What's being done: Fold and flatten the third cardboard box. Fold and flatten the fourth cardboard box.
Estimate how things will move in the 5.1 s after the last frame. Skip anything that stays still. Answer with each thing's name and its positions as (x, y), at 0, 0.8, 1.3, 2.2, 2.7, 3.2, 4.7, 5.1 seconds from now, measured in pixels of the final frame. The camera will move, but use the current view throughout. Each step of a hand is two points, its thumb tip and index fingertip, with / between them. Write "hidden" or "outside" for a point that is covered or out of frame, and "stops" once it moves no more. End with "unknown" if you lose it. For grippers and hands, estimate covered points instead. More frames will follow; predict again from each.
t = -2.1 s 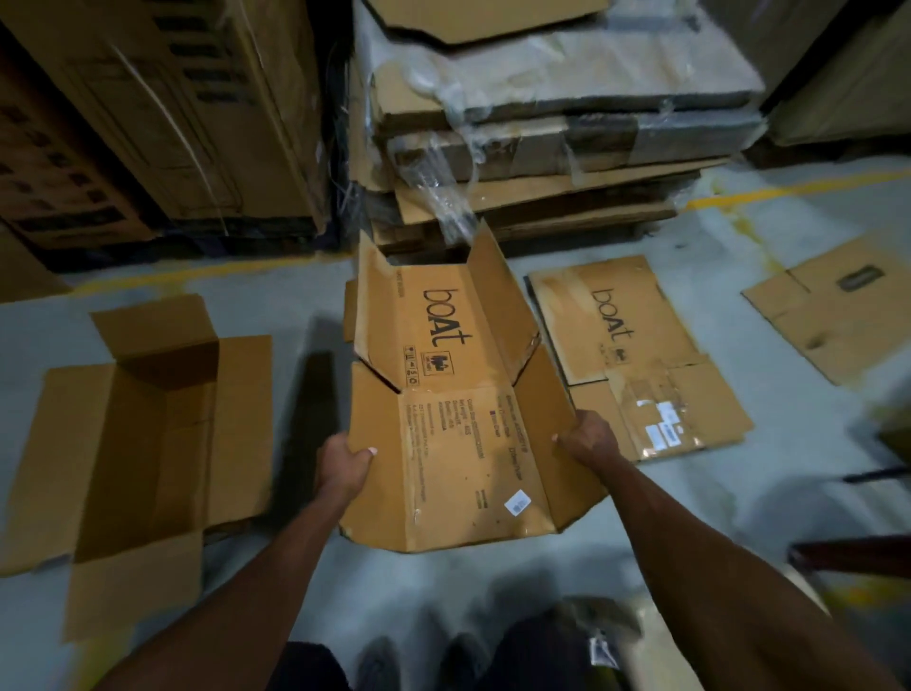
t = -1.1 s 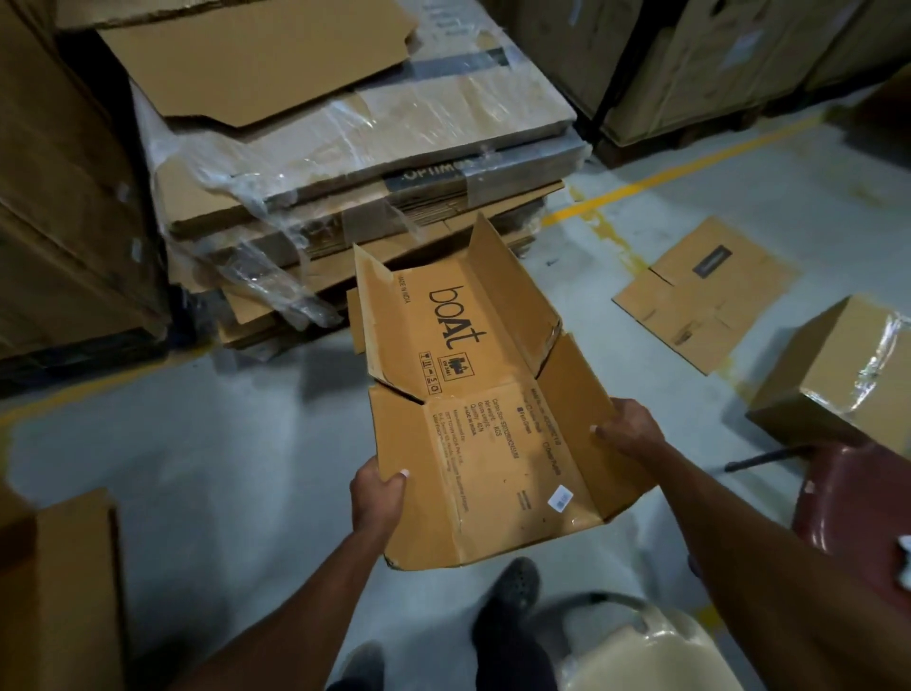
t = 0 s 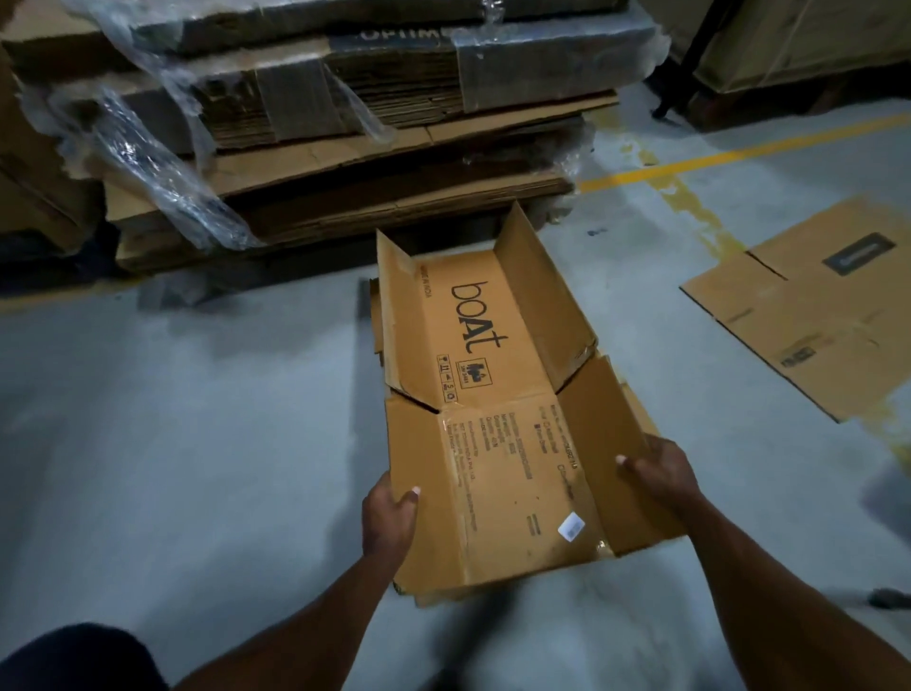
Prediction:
boAt cardboard box with one small white sticker: (498, 403) (507, 412) (450, 325) stops
left hand: (418, 486)/(408, 474) (473, 562)/(465, 533) (412, 451)/(412, 442) unknown
right hand: (619, 455)/(624, 443) (618, 521)/(630, 504) (590, 458)/(605, 438) outside unknown

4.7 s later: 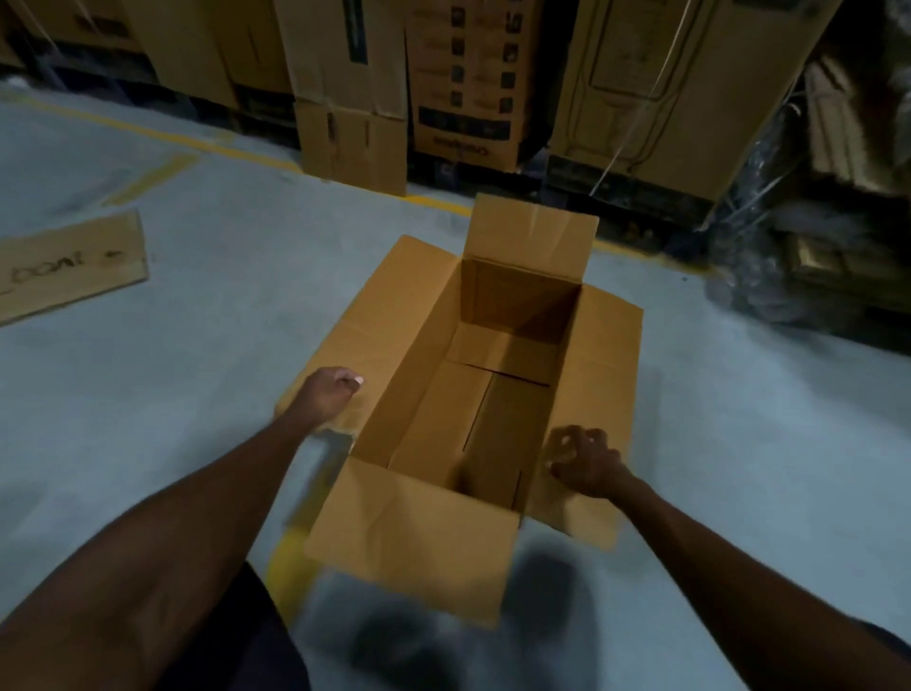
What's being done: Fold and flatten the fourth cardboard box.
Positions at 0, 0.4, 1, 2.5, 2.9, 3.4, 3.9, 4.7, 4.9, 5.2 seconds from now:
boAt cardboard box with two white labels and a torn patch: (470, 392) (470, 395) (476, 406) (614, 466) (614, 478) (599, 470) (611, 480) (618, 479) stops
left hand: (359, 383)/(358, 391) (356, 375)/(340, 371) (343, 367)/(345, 362) (646, 441)/(649, 447) (589, 447)/(598, 442) (501, 437)/(520, 479) (476, 386)/(498, 407) (582, 453)/(575, 394) (596, 484)/(582, 404) (599, 503)/(591, 453)
right hand: (544, 465)/(562, 434) (559, 468)/(598, 432) (606, 448)/(627, 415) (707, 527)/(686, 485) (697, 518)/(707, 496) (695, 508)/(712, 492) (699, 499)/(721, 486) (696, 499)/(720, 485) (697, 498)/(723, 485) (701, 489)/(726, 479)

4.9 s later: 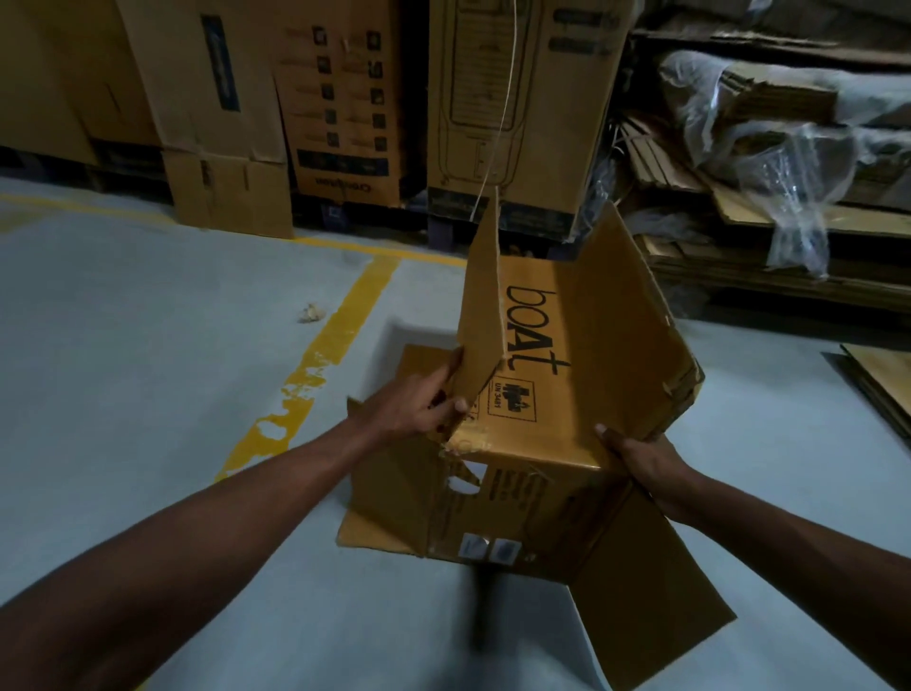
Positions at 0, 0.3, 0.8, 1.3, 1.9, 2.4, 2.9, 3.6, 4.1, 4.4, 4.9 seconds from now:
boAt cardboard box with two white labels and a torn patch: (524, 442) (527, 440) (529, 458) (527, 412) (525, 427) (518, 441) (521, 438) (597, 266) outside outside outside
left hand: (481, 403)/(464, 342) (496, 444)/(485, 401) (502, 459)/(488, 357) (464, 419)/(449, 389) (443, 463)/(432, 413) (419, 503)/(379, 484) (435, 459)/(399, 468) (472, 275)/(455, 282) outside outside outside
right hand: (594, 420)/(619, 415) (596, 411)/(621, 407) (595, 448)/(616, 426) (621, 449)/(639, 435) (625, 474)/(640, 415) (622, 547)/(667, 527) (623, 491)/(644, 496) (753, 314)/(759, 329) outside unknown

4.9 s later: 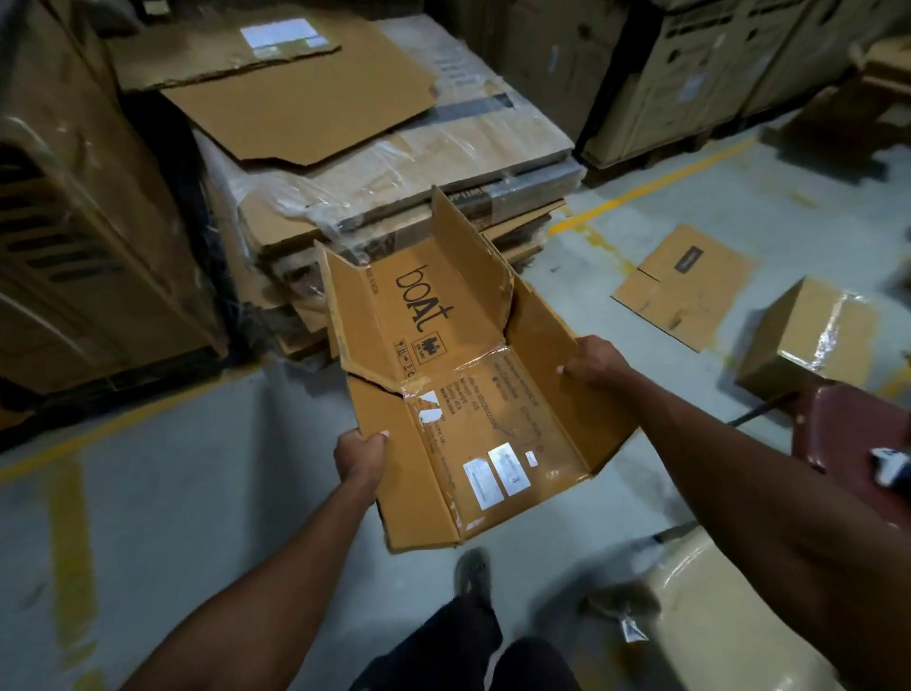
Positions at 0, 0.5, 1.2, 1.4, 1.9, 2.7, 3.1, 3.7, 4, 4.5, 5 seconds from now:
boAt cardboard box with two white labels and a torn patch: (458, 373) (536, 327) (587, 322) (576, 347) (573, 380) (557, 387) (559, 386) (563, 384) (569, 381) (590, 388) (614, 376)
left hand: (384, 433)/(381, 437) (467, 377)/(464, 382) (537, 366)/(527, 367) (538, 392)/(528, 392) (546, 420)/(539, 420) (548, 435)/(522, 446) (558, 432)/(527, 441) (551, 430)/(538, 439) (555, 424)/(542, 433) (561, 421)/(543, 430) (576, 422)/(564, 428)
right hand: (552, 366)/(567, 353) (630, 323)/(639, 317) (654, 314)/(655, 314) (636, 343)/(636, 342) (623, 376)/(623, 374) (613, 396)/(630, 389) (614, 395)/(634, 391) (624, 390)/(627, 392) (620, 386)/(618, 380) (640, 387)/(646, 386) (674, 373)/(680, 375)

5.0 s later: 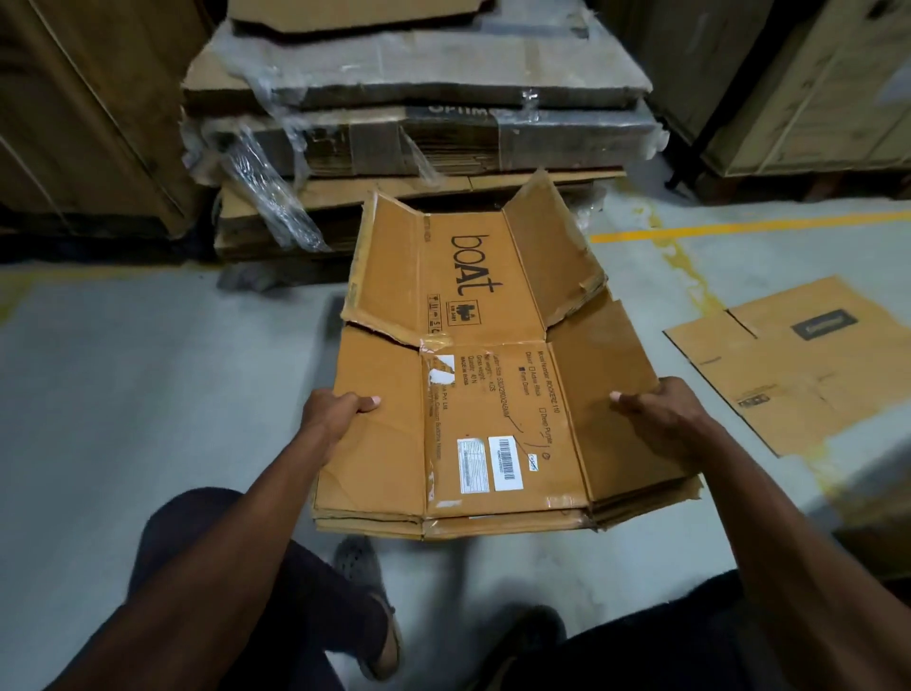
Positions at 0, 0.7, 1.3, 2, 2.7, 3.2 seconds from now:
boAt cardboard box with two white labels and a torn patch: (485, 350) outside outside outside outside outside
left hand: (381, 400)/(363, 403) (262, 66)/(249, 85) outside outside outside outside/(327, 10)
right hand: (608, 390)/(630, 407) (629, 62)/(651, 106) outside outside outside outside

